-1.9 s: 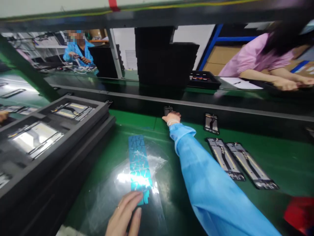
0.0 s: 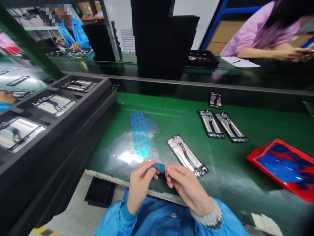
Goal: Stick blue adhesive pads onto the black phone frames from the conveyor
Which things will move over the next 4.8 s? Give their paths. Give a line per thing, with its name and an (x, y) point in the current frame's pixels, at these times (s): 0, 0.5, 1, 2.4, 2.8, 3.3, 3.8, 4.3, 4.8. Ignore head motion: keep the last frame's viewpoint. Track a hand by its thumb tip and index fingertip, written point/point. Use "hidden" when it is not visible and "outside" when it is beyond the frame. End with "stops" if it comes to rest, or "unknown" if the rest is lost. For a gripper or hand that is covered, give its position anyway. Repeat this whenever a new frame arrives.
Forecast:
black phone frame: (186, 156) (186, 156) (176, 173) (185, 191) (185, 191) (186, 191) (186, 188) stops
blue adhesive pad: (160, 167) (178, 167) (194, 169) (182, 167) (182, 168) (181, 169) (181, 170) (181, 174) (185, 171)
left hand: (153, 168)/(157, 162) (166, 163)/(169, 158) (174, 161)/(170, 149) (181, 171)/(181, 158) (180, 168)/(183, 161) (180, 167)/(183, 165) (180, 171)/(181, 167) (181, 177)/(182, 165) (180, 168)/(181, 158)
right hand: (168, 167)/(165, 173) (187, 170)/(181, 171) (194, 184)/(195, 173) (189, 167)/(188, 173) (190, 167)/(188, 173) (189, 168)/(188, 174) (190, 172)/(190, 175) (189, 172)/(192, 159) (196, 169)/(195, 163)

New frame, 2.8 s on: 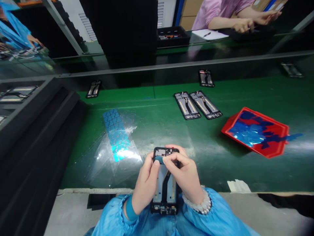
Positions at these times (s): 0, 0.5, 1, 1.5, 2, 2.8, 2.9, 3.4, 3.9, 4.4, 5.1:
black phone frame: (165, 181) (166, 182) (166, 179) (168, 178) (167, 179) (164, 185) (163, 185) (160, 186) (161, 183) (155, 188) (155, 190)
blue adhesive pad: (159, 159) (159, 161) (159, 162) (159, 166) (163, 162) (162, 165) (162, 164) (161, 162) (160, 161) (160, 172) (159, 171)
left hand: (157, 160)/(160, 152) (157, 159)/(160, 156) (157, 164)/(158, 159) (157, 170)/(158, 157) (156, 161)/(157, 150) (160, 172)/(160, 150) (159, 170)/(158, 149) (158, 169)/(154, 148) (157, 169)/(154, 148) (154, 175)/(154, 147) (153, 172)/(154, 146)
right hand: (165, 157)/(164, 164) (164, 159)/(164, 164) (165, 163)/(165, 166) (163, 163)/(167, 149) (170, 159)/(170, 151) (162, 160)/(166, 155) (165, 158)/(167, 152) (161, 165)/(158, 167) (162, 163)/(160, 154) (161, 167)/(158, 163) (160, 166)/(157, 162)

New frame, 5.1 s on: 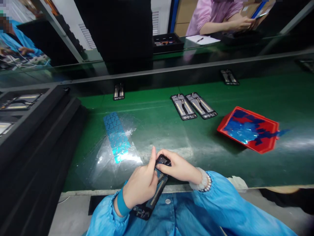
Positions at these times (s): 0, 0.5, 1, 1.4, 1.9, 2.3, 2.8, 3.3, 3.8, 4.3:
black phone frame: (154, 187) (153, 186) (153, 185) (164, 181) (164, 173) (162, 169) (146, 95) (153, 89) (163, 83) (163, 83)
blue adhesive pad: (158, 170) (157, 170) (161, 165) (164, 161) hidden hidden hidden hidden hidden hidden
left hand: (153, 172)/(153, 147) (153, 172)/(154, 147) (153, 169)/(146, 145) (157, 167)/(150, 148) (155, 157)/(155, 148) (153, 150)/(155, 150) (128, 149)/(121, 139) (117, 163)/(116, 152) (128, 158)/(125, 148) (126, 155)/(125, 153)
right hand: (159, 165)/(156, 162) (160, 166)/(156, 163) (158, 163)/(156, 165) (170, 162)/(168, 163) (277, 125)/(264, 122) (174, 178)/(169, 176) (159, 105)/(160, 106) unknown

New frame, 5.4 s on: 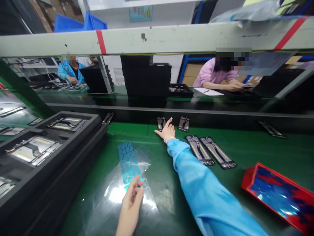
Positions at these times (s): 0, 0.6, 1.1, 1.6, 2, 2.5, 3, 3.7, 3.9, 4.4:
black phone frame: (162, 124) (163, 209) (175, 235) (174, 234) (174, 235) (175, 235) outside outside stops
left hand: (141, 185)/(138, 176) (156, 190)/(153, 177) (167, 211)/(158, 184) (166, 211)/(158, 184) (166, 211)/(158, 185) (165, 209)/(160, 186) (163, 206)/(164, 193) (164, 212)/(160, 194) (164, 213)/(160, 194) (164, 210)/(161, 189)
right hand: (154, 129)/(169, 119) outside/(186, 198) (172, 203)/(172, 213) (171, 202)/(170, 211) (170, 202)/(170, 210) (171, 203)/(170, 210) (173, 205)/(172, 211) (174, 212)/(172, 212) (175, 211)/(178, 199) (176, 209)/(178, 200)

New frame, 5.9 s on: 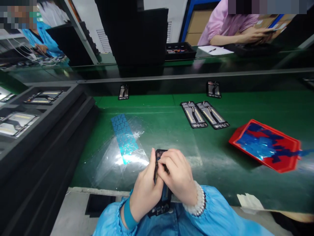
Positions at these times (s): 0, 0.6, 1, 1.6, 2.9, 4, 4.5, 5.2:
black phone frame: (161, 183) (164, 183) (164, 183) (160, 187) (156, 190) (160, 180) (171, 183) (163, 177)
blue adhesive pad: hidden hidden (158, 162) hidden (161, 177) (155, 158) hidden hidden
left hand: (158, 172)/(152, 149) (161, 171)/(153, 149) (160, 172)/(152, 150) (158, 178)/(160, 151) (155, 180)/(157, 150) (156, 169)/(146, 146) (164, 172)/(155, 149) (163, 157)/(155, 147)
right hand: (162, 161)/(159, 165) (162, 162)/(158, 163) (163, 161)/(161, 162) (165, 164)/(167, 164) (164, 170)/(160, 166) (189, 162)/(186, 166) (167, 164)/(163, 164) (295, 146)/(287, 142)

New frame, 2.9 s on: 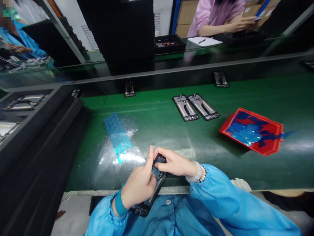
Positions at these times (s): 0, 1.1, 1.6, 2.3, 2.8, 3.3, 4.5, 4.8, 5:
black phone frame: (151, 185) (154, 175) (164, 177) (157, 172) (164, 178) (161, 176) (159, 183) stops
blue adhesive pad: (156, 172) (149, 154) hidden hidden hidden hidden hidden hidden hidden
left hand: (150, 175)/(150, 146) (150, 164)/(139, 143) (158, 167)/(148, 145) (156, 152)/(149, 143) (154, 155)/(146, 141) (153, 161)/(141, 144) (157, 173)/(157, 146) (156, 168)/(153, 146) (154, 167)/(151, 145)
right hand: (158, 165)/(153, 162) (181, 155)/(178, 159) (159, 159)/(156, 159) (278, 129)/(271, 127) (176, 165)/(166, 157) (165, 168)/(158, 156) (167, 168)/(164, 165) (167, 167)/(161, 164) (167, 163)/(156, 160)

